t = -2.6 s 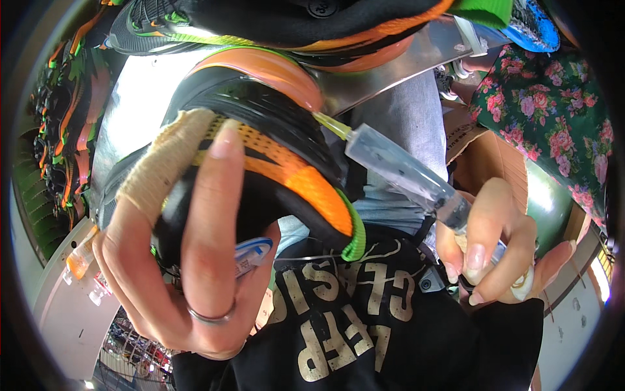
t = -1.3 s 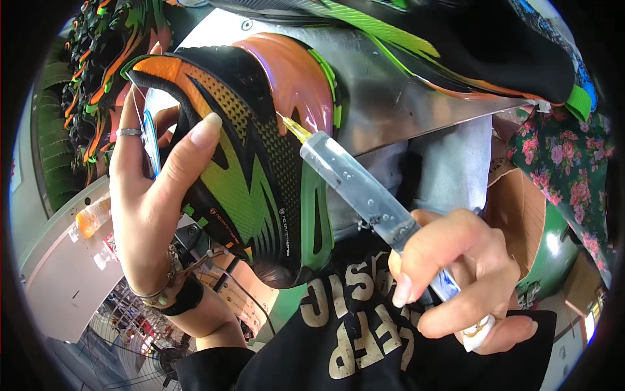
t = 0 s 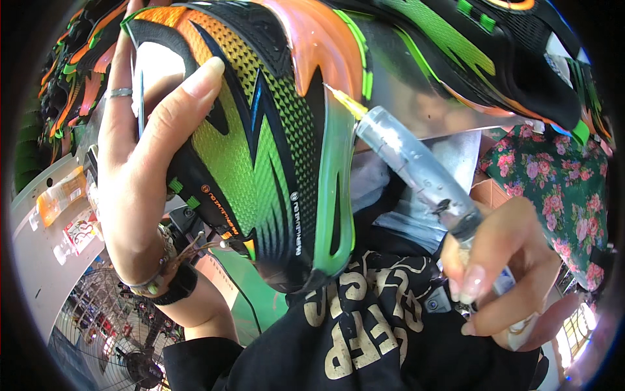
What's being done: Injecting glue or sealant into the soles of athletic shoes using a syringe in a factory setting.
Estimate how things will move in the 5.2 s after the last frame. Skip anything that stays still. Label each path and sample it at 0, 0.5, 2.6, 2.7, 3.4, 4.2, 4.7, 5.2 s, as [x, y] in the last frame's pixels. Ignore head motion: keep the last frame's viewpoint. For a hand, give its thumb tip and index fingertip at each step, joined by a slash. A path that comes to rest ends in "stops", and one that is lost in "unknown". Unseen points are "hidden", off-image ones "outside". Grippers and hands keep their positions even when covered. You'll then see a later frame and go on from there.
black, green and orange sneaker: [269, 137] [322, 163] [279, 162] [266, 168] [385, 246] [375, 232] [305, 252] [315, 244]
clear syringe with yellow tip: [430, 181] [437, 260] [573, 175] [575, 180] [590, 240] [588, 211] [587, 161] hidden
left hand: [194, 82]/[153, 42] [234, 68]/[174, 37] [191, 139]/[152, 100] [185, 170]/[131, 105] [391, 288]/[419, 306] [407, 279]/[439, 287] [320, 267]/[215, 295] [244, 333]/[222, 281]
right hand: [548, 296]/[483, 318] [527, 345]/[441, 352] [598, 226]/[572, 200] [594, 235]/[569, 207] [519, 349]/[525, 258] [463, 314]/[492, 222] [602, 219]/[581, 159] unknown

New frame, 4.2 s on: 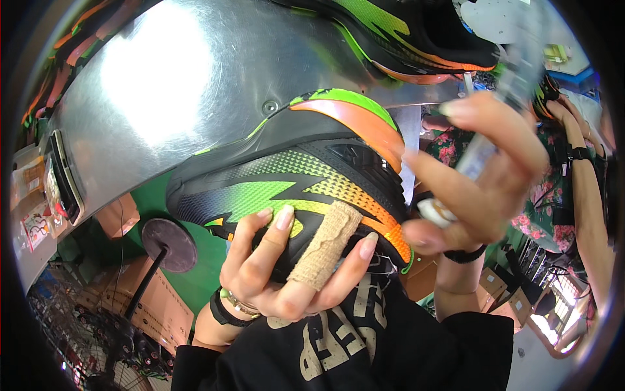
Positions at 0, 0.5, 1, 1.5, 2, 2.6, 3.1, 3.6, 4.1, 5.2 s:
black, green and orange sneaker: [293, 191] [224, 210] [238, 211] [227, 206] [235, 201] [235, 208] [227, 206] [234, 191] [235, 194] [162, 171]
clear syringe with yellow tip: [508, 108] [518, 113] [587, 264] [462, 247] [444, 258] [444, 272] [549, 204] [374, 26] [398, 11] [516, 128]
left hand: [336, 241]/[370, 241] [246, 239]/[137, 245] [174, 311]/[153, 256] [161, 280]/[136, 228] [179, 295]/[149, 249] [206, 271]/[178, 231] [208, 267]/[179, 227] [192, 278]/[155, 246] [198, 271]/[157, 239] [142, 205]/[76, 184]
right hand: [399, 253]/[407, 154] [551, 160]/[512, 113] [592, 287]/[595, 259] unknown

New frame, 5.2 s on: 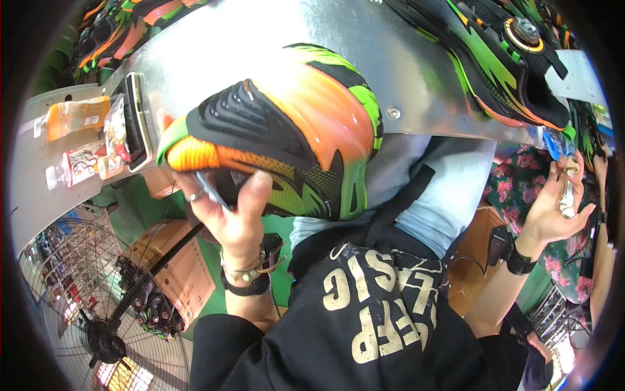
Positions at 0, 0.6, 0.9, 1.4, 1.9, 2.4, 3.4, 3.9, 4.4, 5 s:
black, green and orange sneaker: [288, 142] [307, 142] [308, 137] [301, 122] [385, 26] outside [340, 37] [317, 15] outside hidden
black, green and orange sneaker: [493, 59] [493, 59] [493, 59] [493, 59] [493, 59] [472, 13] outside [426, 7] outside hidden
clear syringe with yellow tip: [566, 181] [575, 192] [573, 174] [539, 109] [545, 88] [543, 93] [538, 103] stops
left hand: [262, 169]/[166, 127] [240, 115]/[204, 87] [239, 113]/[206, 82] [313, 148]/[206, 23] [446, 113]/[492, 105] [321, 108]/[315, 53] [291, 93]/[285, 54] [272, 86]/[243, 54] [236, 55]/[221, 33] [222, 92]/[218, 64]
right hand: [590, 209]/[571, 172] [595, 217]/[582, 193] [591, 196]/[577, 169] [558, 150]/[550, 122] [572, 118]/[573, 108] [514, 99]/[526, 63] [443, 65]/[427, 12] [404, 42]/[403, 11] [439, 110]/[436, 34] unknown

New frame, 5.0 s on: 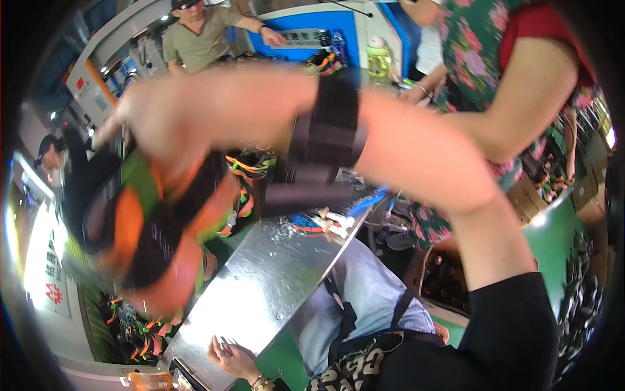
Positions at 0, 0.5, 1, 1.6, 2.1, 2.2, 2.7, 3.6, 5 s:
black, green and orange sneaker: [122, 230] [269, 48] [261, 71] [270, 90] [305, 81] [314, 82] stops
black, green and orange sneaker: [171, 230] [277, 45] [304, 68] [286, 81] [313, 68] [326, 67] stops
left hand: [224, 350]/[213, 339] [234, 354]/[226, 345] [230, 349]/[225, 339] [228, 346]/[220, 340] [239, 356]/[227, 342] [239, 351]/[228, 338] [236, 345]/[227, 336] [242, 341]/[235, 333] [241, 336]/[235, 328]
right hand: [123, 181]/[109, 167] [300, 25]/[280, 19] [374, 59]/[351, 53] [355, 59]/[339, 55] [373, 76]/[366, 66] [370, 63]/[364, 55] [312, 13]/[310, 9] [222, 160]/[217, 151] [325, 256]/[322, 256]

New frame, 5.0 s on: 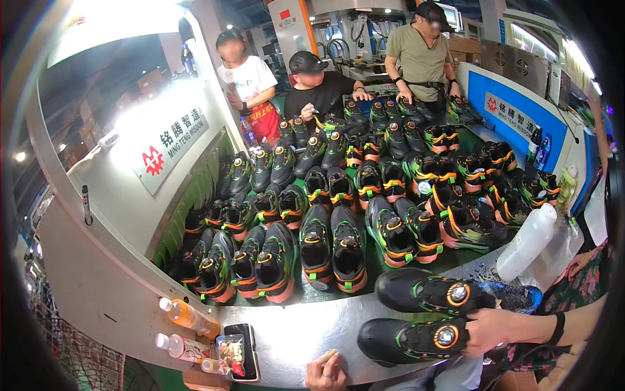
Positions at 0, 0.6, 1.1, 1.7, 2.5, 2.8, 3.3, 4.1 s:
left hand: [334, 361]/[338, 352] [337, 362]/[340, 353] [337, 359]/[338, 351] [338, 363]/[343, 350] [336, 359]/[343, 350] [246, 294]/[248, 280] [214, 256]/[196, 248] [212, 259]/[199, 249]
right hand: [471, 341]/[468, 340] [486, 321]/[473, 334] [521, 362]/[514, 365] outside [498, 370]/[487, 356] [501, 359]/[493, 344] [501, 355]/[490, 343] [496, 355]/[484, 341]

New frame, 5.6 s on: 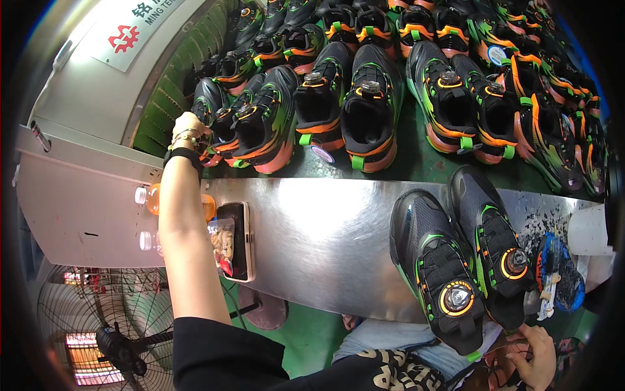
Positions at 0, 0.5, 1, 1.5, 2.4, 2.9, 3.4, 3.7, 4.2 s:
left hand: [209, 134]/[193, 126] [210, 136]/[196, 127] [211, 136]/[200, 127] [213, 131]/[201, 124] [208, 125]/[199, 114] [211, 95]/[205, 91] [386, 345]/[419, 335] [412, 346]/[464, 335] [443, 328]/[497, 304]
right hand: [512, 355]/[518, 329] [509, 353]/[517, 327] [509, 349]/[518, 320] [511, 353]/[520, 321] [510, 369]/[523, 335] [512, 378]/[524, 350] outside outside/[473, 387] [521, 355]/[522, 353]

